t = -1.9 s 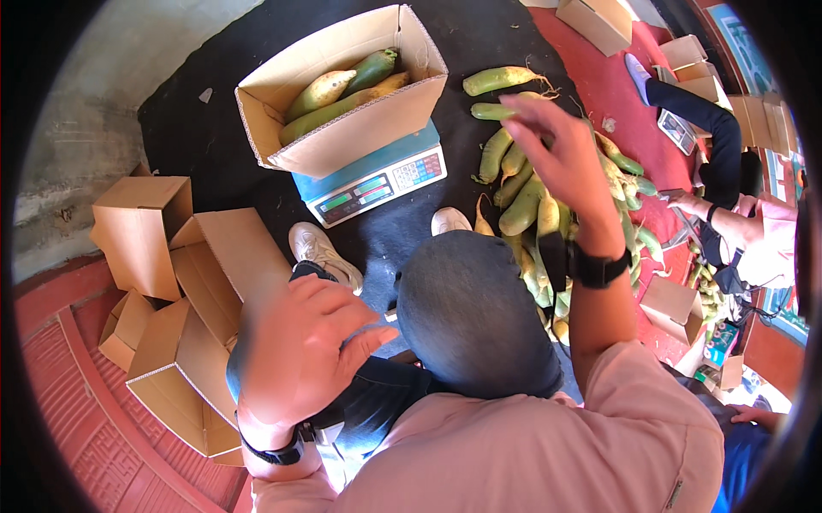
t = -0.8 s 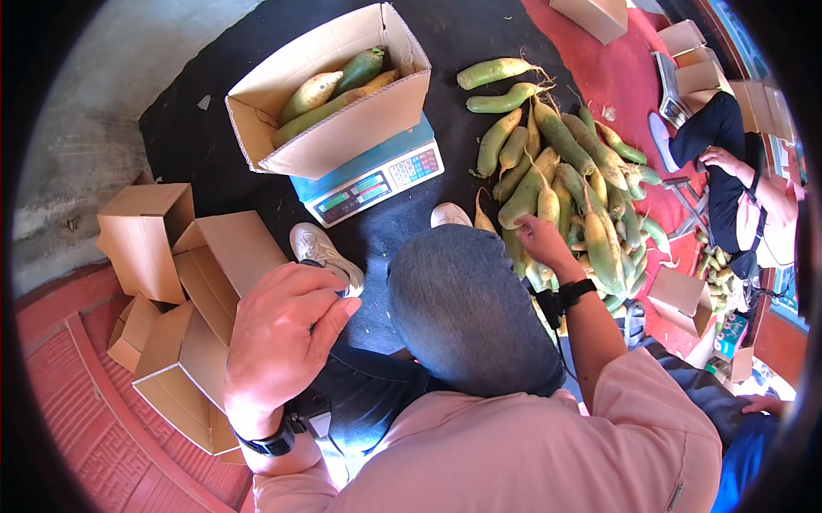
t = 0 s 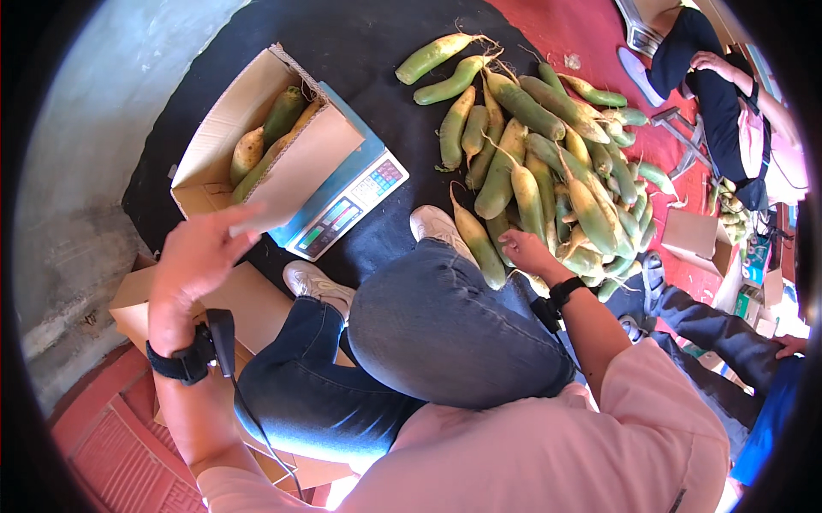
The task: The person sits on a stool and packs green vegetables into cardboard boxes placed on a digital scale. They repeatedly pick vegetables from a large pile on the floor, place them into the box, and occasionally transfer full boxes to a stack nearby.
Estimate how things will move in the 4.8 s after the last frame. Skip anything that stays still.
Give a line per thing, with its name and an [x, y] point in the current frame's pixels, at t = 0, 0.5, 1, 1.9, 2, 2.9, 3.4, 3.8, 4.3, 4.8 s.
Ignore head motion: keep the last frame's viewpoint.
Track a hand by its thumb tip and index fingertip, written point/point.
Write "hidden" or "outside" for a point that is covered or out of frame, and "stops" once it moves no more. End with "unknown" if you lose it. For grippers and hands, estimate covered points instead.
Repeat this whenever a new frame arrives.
cardboard box packed with radishes: [267, 141] [267, 141] [267, 141] [267, 141] [267, 141] [274, 140] [291, 125] [296, 125] [283, 136] [276, 154]
left hand: [253, 240]/[259, 210] [333, 291]/[338, 256] [352, 276]/[350, 249] [199, 294]/[192, 266] [198, 279]/[190, 255] [229, 215]/[240, 223] [230, 212]/[241, 223] [238, 211]/[247, 214] [226, 210]/[238, 215] [217, 230]/[232, 221]
right hand: [507, 249]/[503, 241] [507, 267]/[502, 259] [502, 286]/[493, 280] [487, 164]/[478, 146] [493, 185]/[479, 160] [338, 76]/[351, 69] [330, 77]/[335, 67] [338, 72]/[344, 63] [332, 79]/[348, 70] [345, 104]/[361, 102]

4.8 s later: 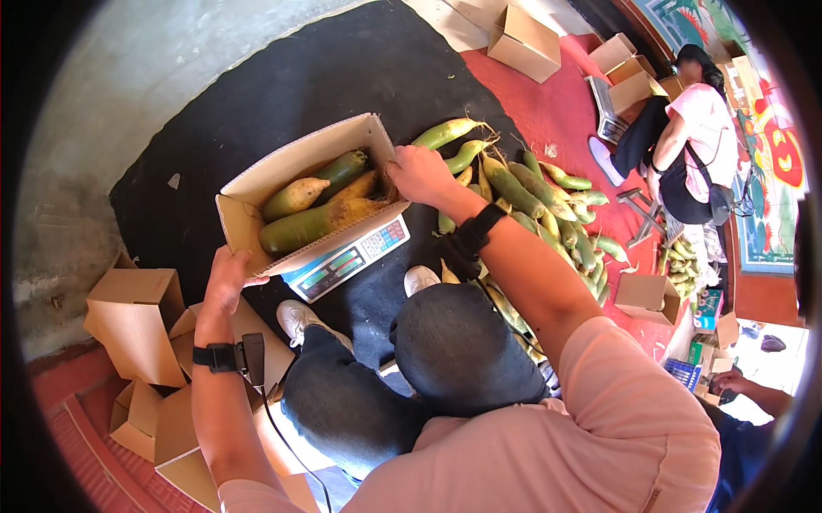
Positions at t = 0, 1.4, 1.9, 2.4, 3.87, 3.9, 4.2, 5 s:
cardboard box packed with radishes: [312, 195] [190, 239] [241, 212] [266, 211] [322, 486] [323, 479] [320, 476] [327, 499]
open brown cardboard box: [238, 336] [238, 336] [238, 336] [238, 336] [238, 336] [238, 336] [238, 336] [222, 344]
left hand: [247, 250]/[260, 245] [205, 303]/[211, 297] [227, 281]/[231, 276] [257, 291]/[256, 295] outside outside/[353, 510] [338, 512]/[336, 508] [339, 511]/[329, 511]
right hand: [391, 167]/[400, 168] [194, 156]/[193, 145] [281, 133]/[287, 122] [328, 135]/[331, 131] [312, 440]/[313, 431] [314, 438]/[315, 430] [329, 438]/[332, 434] [257, 367]/[260, 361]

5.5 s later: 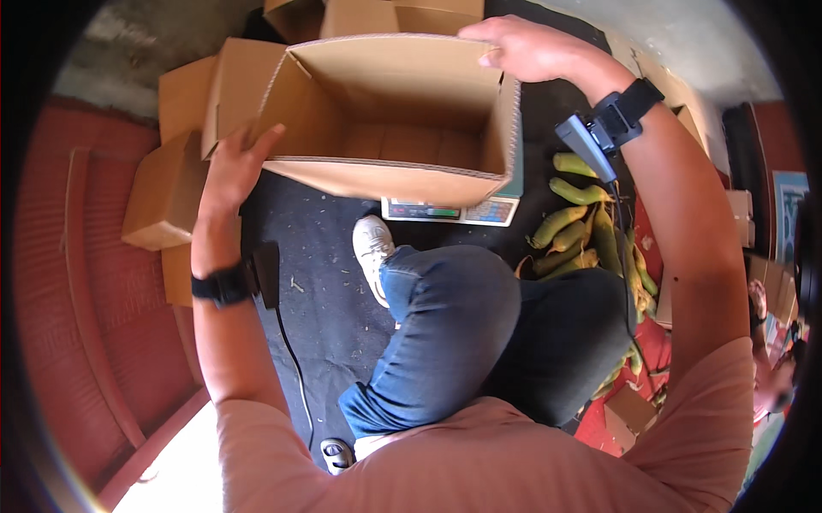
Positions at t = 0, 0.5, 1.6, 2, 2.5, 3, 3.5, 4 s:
open brown cardboard box: [392, 118] [485, 116] [495, 111] [498, 109] [507, 116] [509, 125] [501, 123] [508, 116]
slender curved green radish: [578, 194] [578, 194] [593, 179] [664, 60] [467, 155] [476, 151] stops
green radish with yellow tip: [577, 164] [577, 164] [577, 164] [577, 164] [577, 164] [577, 164] [612, 134] [689, 64]
left hand: [273, 131]/[258, 123] [400, 110]/[379, 114] [412, 103]/[398, 93] [410, 120]/[407, 89] [427, 117]/[413, 88] [411, 119]/[411, 95] [415, 120]/[405, 99] [429, 106]/[417, 80]
right hand: [483, 55]/[463, 40] [612, 143]/[609, 133] [587, 189]/[596, 172] [701, 64]/[679, 31] [443, 162]/[457, 150] [603, 153]/[600, 134] [582, 158]/[583, 141] unknown

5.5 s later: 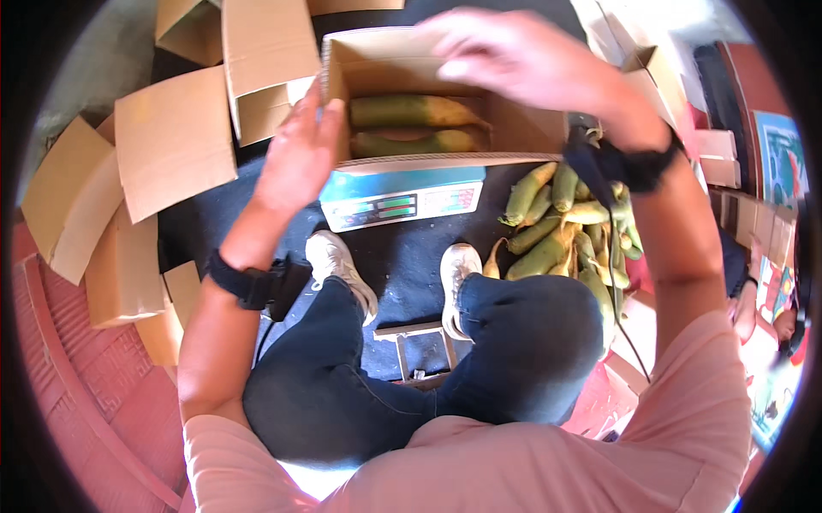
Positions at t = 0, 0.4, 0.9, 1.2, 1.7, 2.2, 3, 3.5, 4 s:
thick green radish: [565, 183] [571, 166] [617, 163] [704, 144] [453, 102] [415, 111] [437, 121] [429, 124] [421, 123]
yellowish green radish: [528, 192] [528, 192] [528, 192] [528, 192] [528, 192] [528, 192] [527, 197] [732, 135] [436, 89]
left hand: [337, 104]/[318, 78] [185, 185]/[185, 145] [213, 166]/[213, 122] [237, 180]/[231, 128] [345, 171]/[357, 157] [341, 176]/[355, 163] [353, 120]/[359, 117] [355, 122]/[354, 122] [340, 216]/[354, 174]
right hand: [469, 74]/[446, 44] [558, 193]/[584, 179] [631, 198]/[635, 185] unknown

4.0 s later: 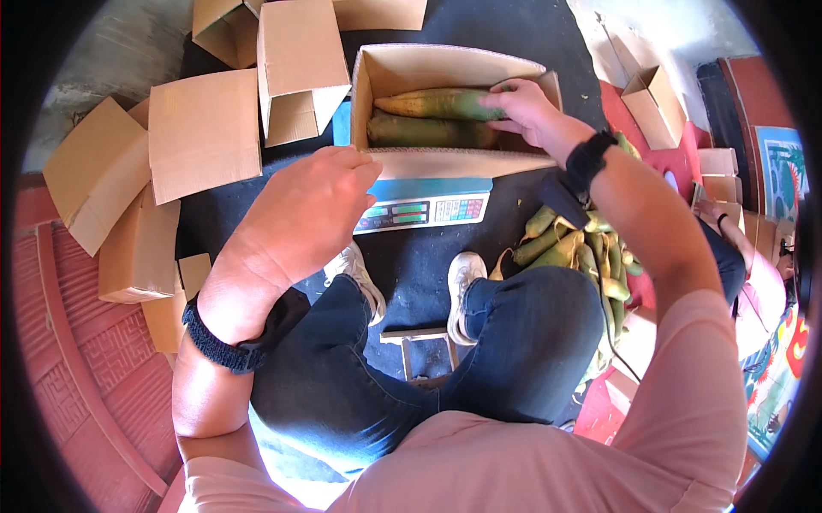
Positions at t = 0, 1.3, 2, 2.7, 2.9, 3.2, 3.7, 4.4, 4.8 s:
yellowish green radish: [443, 104] [422, 117] [422, 117] [422, 117] [422, 117] hidden hidden hidden hidden
short green radish: hidden [680, 174] [493, 201] stops
long green and yellow radish: [595, 214] [595, 214] [595, 214] [622, 222] [669, 177] [478, 91] [426, 99] [445, 104] [445, 104]
left hand: [360, 200]/[374, 167] [376, 175]/[379, 150] [376, 171]/[380, 151] [374, 176]/[382, 152] [371, 171]/[383, 149] [362, 167]/[373, 152] [358, 150]/[368, 140] [337, 126]/[361, 95] [299, 131]/[316, 96]
right hand: [477, 97]/[491, 86] [661, 210]/[664, 198] [595, 230]/[606, 209] [621, 238]/[613, 247] [664, 216]/[659, 198] [539, 125]/[526, 72] [483, 109]/[487, 105] [631, 220]/[637, 207] [570, 288]/[589, 263]

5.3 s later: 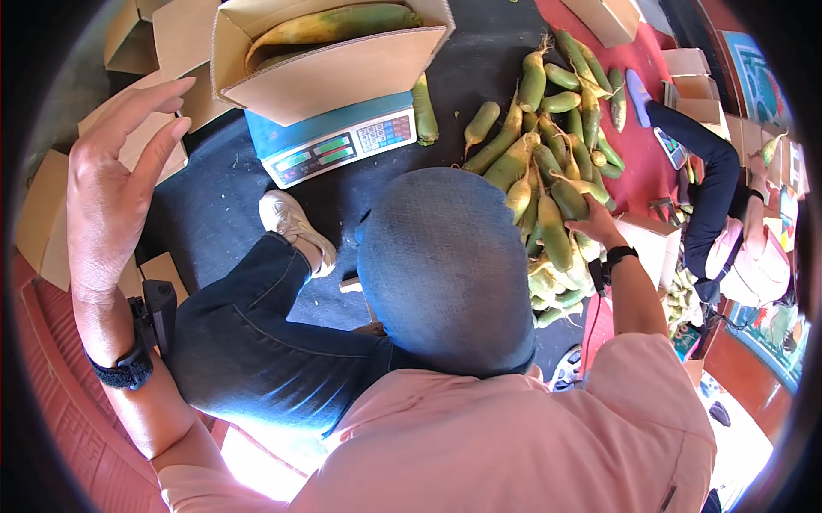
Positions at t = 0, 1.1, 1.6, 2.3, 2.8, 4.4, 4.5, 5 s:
small green radish: [569, 198] [600, 137] outside hidden hidden hidden hidden hidden
left hand: [173, 124]/[182, 84] [168, 113]/[173, 85] [157, 118]/[162, 89] [156, 124]/[161, 94] [171, 123]/[179, 96] [165, 106]/[170, 78] [175, 105]/[178, 79] [203, 114]/[209, 89]
right hand: [569, 226]/[581, 195] [592, 147]/[600, 124] outside [294, 37]/[293, 29] [543, 163]/[559, 143] unknown

